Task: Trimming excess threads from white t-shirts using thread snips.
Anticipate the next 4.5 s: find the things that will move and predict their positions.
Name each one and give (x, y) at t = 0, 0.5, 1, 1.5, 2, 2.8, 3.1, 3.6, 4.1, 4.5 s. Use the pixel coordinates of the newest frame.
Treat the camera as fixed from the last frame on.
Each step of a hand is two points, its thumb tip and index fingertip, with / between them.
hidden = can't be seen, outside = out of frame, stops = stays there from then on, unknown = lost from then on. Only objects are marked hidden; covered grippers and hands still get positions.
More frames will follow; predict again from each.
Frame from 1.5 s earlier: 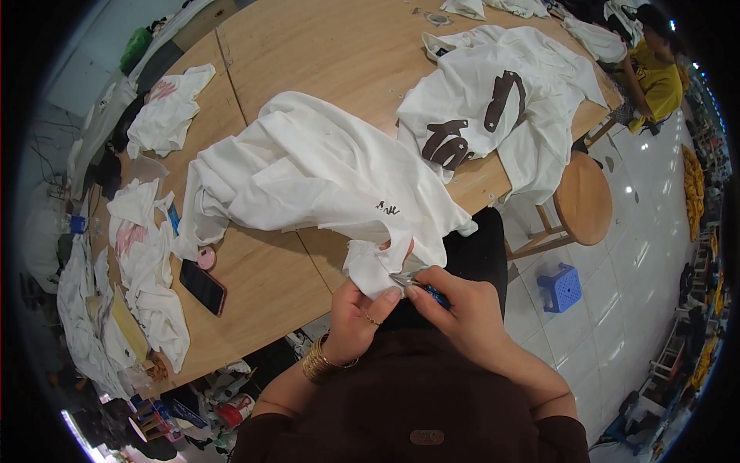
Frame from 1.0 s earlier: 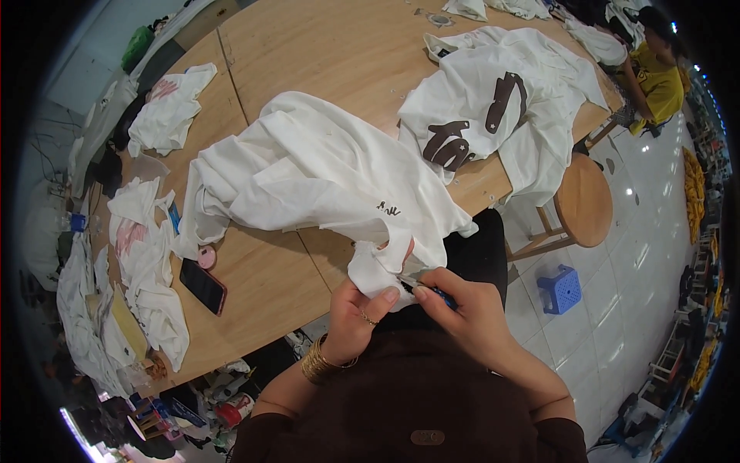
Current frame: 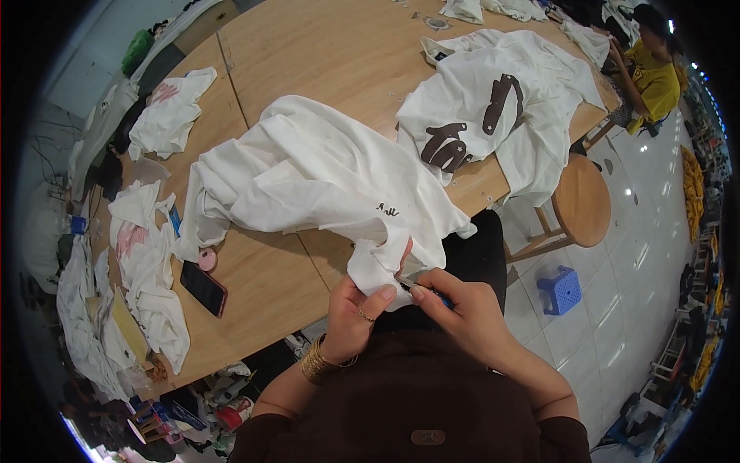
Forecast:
blue-handled thread snips: (427, 291) (423, 289) (423, 285) (423, 284) (422, 286) (426, 285) (427, 285) (434, 290) (425, 287) (435, 268)
right hand: (416, 294)/(422, 290) (414, 292)/(422, 292) (410, 287)/(417, 288) (410, 284)/(415, 290) (411, 287)/(419, 293) (415, 285)/(422, 289) (414, 288)/(425, 289) (423, 291)/(434, 289) (413, 292)/(426, 291) (418, 279)/(428, 265)

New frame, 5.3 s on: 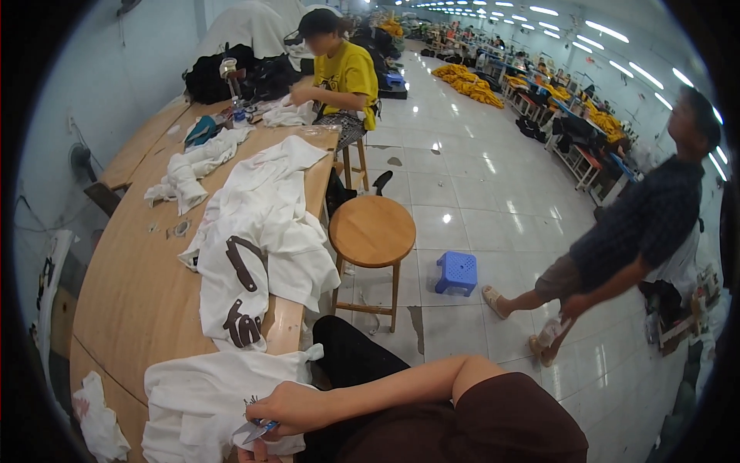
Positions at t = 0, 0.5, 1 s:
white t-shirt with small black logo: (208, 405) (181, 427) outside
blue-handled thread snips: (260, 429) (296, 393) (253, 393)
left hand: (258, 441)/(256, 430) (284, 423)/(284, 415) (254, 435)/(254, 427)
right hand: (274, 434)/(259, 419) (290, 404)/(277, 399) (253, 411)/(245, 401)

